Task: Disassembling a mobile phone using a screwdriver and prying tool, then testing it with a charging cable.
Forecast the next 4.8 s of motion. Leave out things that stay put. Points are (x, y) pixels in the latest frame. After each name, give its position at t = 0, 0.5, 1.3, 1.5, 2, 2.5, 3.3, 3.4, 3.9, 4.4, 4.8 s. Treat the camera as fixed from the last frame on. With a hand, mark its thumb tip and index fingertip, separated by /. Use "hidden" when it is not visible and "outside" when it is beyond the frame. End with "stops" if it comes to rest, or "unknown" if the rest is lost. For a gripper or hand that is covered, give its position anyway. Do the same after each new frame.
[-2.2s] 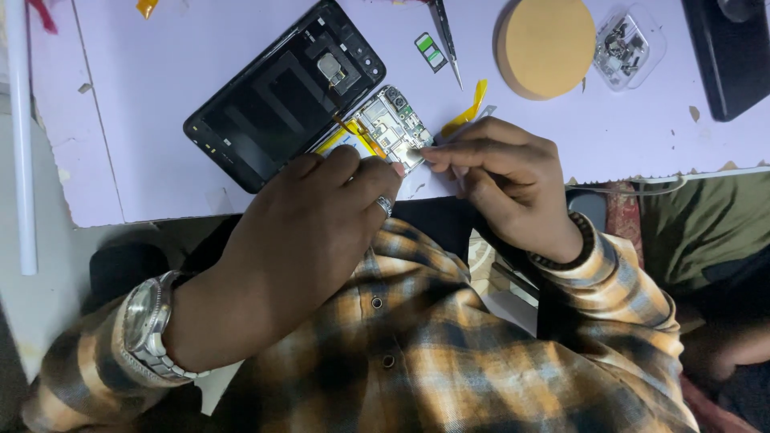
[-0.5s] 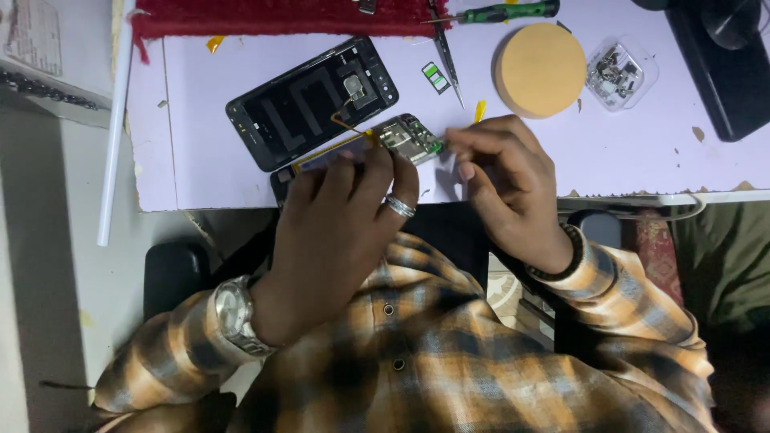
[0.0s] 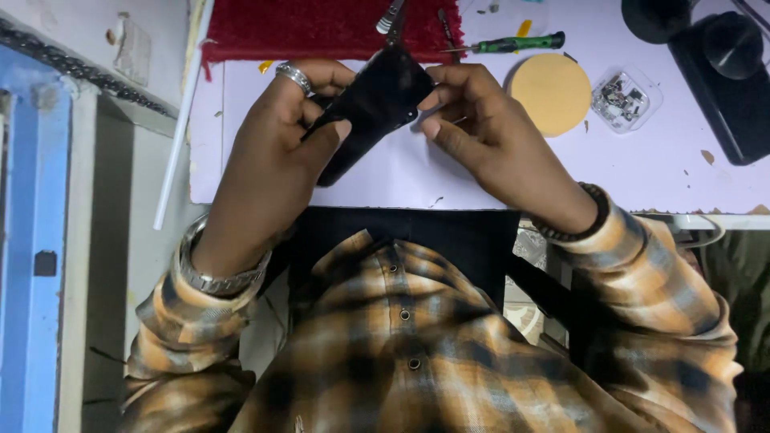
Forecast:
black smartphone body with screen: (367, 114) (374, 117) (376, 107) (377, 122) (383, 138) (350, 118) (358, 119) (356, 118) (337, 117) (353, 116) (345, 100)
black phone back cover: hidden hidden hidden hidden hidden (392, 89) (400, 83) (399, 82) (372, 85) (390, 89) (385, 76)
black charging cable: hidden hidden hidden hidden outside outside outside outside outside outside (581, 59)
left hand: (343, 123)/(354, 80) (359, 113)/(352, 84) (352, 83)/(363, 83) (365, 95)/(354, 99) (374, 108)/(376, 84) (331, 103)/(310, 90) (339, 103)/(323, 85) (337, 103)/(320, 84) (314, 102)/(292, 111) (329, 101)/(310, 98) (322, 91)/(313, 89)
right hand: (429, 125)/(428, 77) (386, 47)/(374, 65) (379, 39)/(377, 61) (390, 37)/(375, 40) (437, 80)/(435, 27) (674, 62)/(678, 43) outside (620, 15)/(616, 1) outside outside (493, 156)/(459, 130)

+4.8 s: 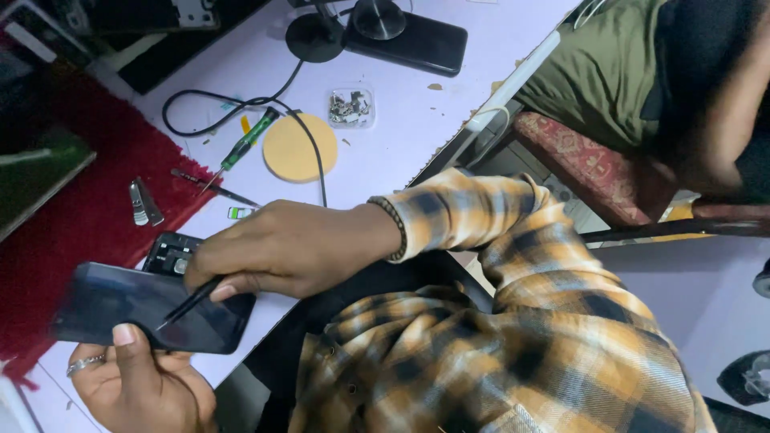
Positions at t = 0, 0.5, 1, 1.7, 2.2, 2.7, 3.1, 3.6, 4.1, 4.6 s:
black smartphone body with screen: (150, 308) (144, 311) (143, 316) (116, 316) (124, 312) (125, 311) (125, 310) (122, 313) (113, 313) (106, 314)
black phone back cover: (170, 259) (181, 261) (179, 263) (131, 271) (140, 262) (138, 260) (137, 260) (132, 263) (126, 267) (109, 271)
black charging cable: (295, 117) (301, 119) (302, 122) (295, 134) (299, 140) (299, 139) (293, 138) (291, 133) (294, 126) (298, 124)
left hand: (117, 329)/(119, 324) (108, 338)/(104, 349) (104, 344)/(102, 346) (73, 336)/(74, 331) (89, 339)/(85, 324) (89, 338)/(85, 321) (90, 337)/(82, 318) (88, 339)/(79, 322) (85, 341)/(76, 327) (84, 348)/(68, 338)
right hand: (223, 299)/(196, 296) (234, 331)/(197, 325) (227, 329)/(188, 327) (202, 324)/(202, 336) (191, 339)/(161, 337) (191, 332)/(167, 329) (193, 333)/(166, 328) (202, 328)/(196, 314) (218, 318)/(217, 301) (225, 318)/(226, 300)

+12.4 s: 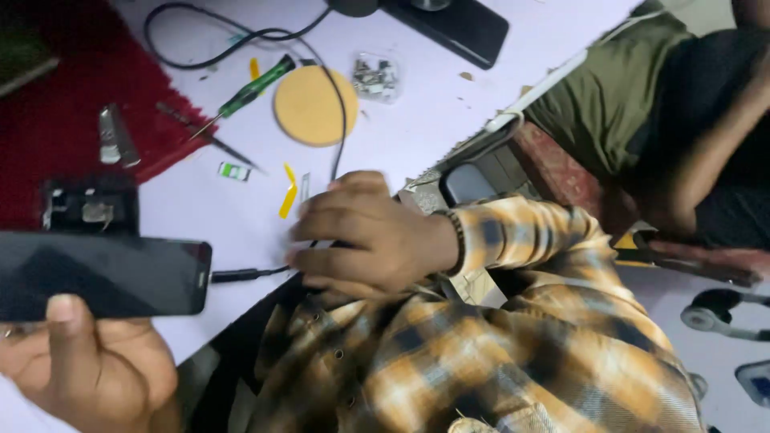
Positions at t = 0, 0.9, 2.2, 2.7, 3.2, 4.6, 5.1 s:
black smartphone body with screen: (90, 277) (123, 226) (102, 221) (99, 221) (99, 224) (90, 225) (86, 223)
black phone back cover: (91, 210) (149, 167) (104, 174) (109, 175) (122, 175) (105, 174) (100, 172)
black charging cable: (339, 96) (397, 100) (297, 92) (311, 99) (289, 112) (284, 105) (285, 102)
left hand: (95, 271)/(69, 310) (116, 244)/(137, 256) (87, 252)/(37, 231) (57, 255)/(31, 220) (52, 246)/(44, 223) (40, 252)/(38, 225) (45, 254)/(29, 233)
right hand: (310, 281)/(287, 256) (271, 259)/(271, 255) (230, 251)/(244, 268) (244, 261)/(226, 238) (213, 289)/(180, 253) (232, 264)/(205, 237) (233, 260)/(210, 230)

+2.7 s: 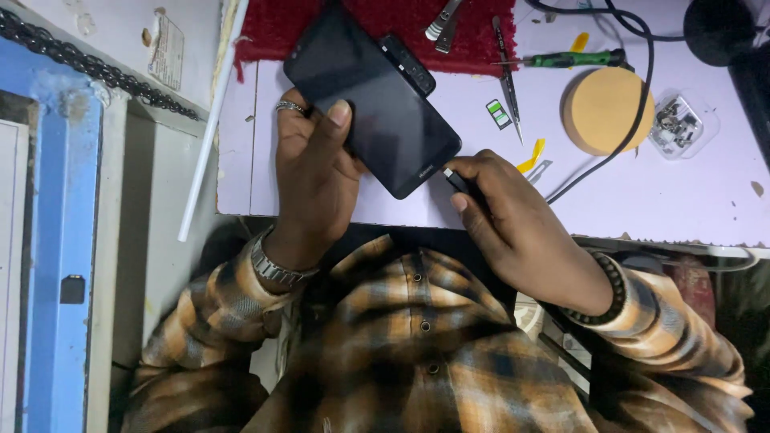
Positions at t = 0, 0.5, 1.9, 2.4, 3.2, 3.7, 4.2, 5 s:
black smartphone body with screen: (373, 101) (360, 102) (360, 100) (357, 97) (356, 93) stops
black phone back cover: (407, 67) (402, 72) (399, 65) (395, 60) (392, 59) (392, 59) (392, 58) (381, 50)
black charging cable: (646, 90) (645, 93) (629, 84) (628, 81) (625, 81) (623, 78) stops
left hand: (338, 111)/(328, 72) (326, 101)/(325, 80) (323, 102)/(325, 79) (323, 105)/(315, 81) (325, 109)/(310, 85) (326, 108)/(308, 81) (326, 111)/(308, 85) (328, 112)/(303, 80)
right hand: (460, 200)/(445, 171) (432, 209)/(437, 165) (450, 197)/(450, 162) (450, 194)/(455, 158) (450, 195)/(451, 156) (447, 193)/(452, 155) (445, 193)/(452, 154) (441, 187)/(445, 156)

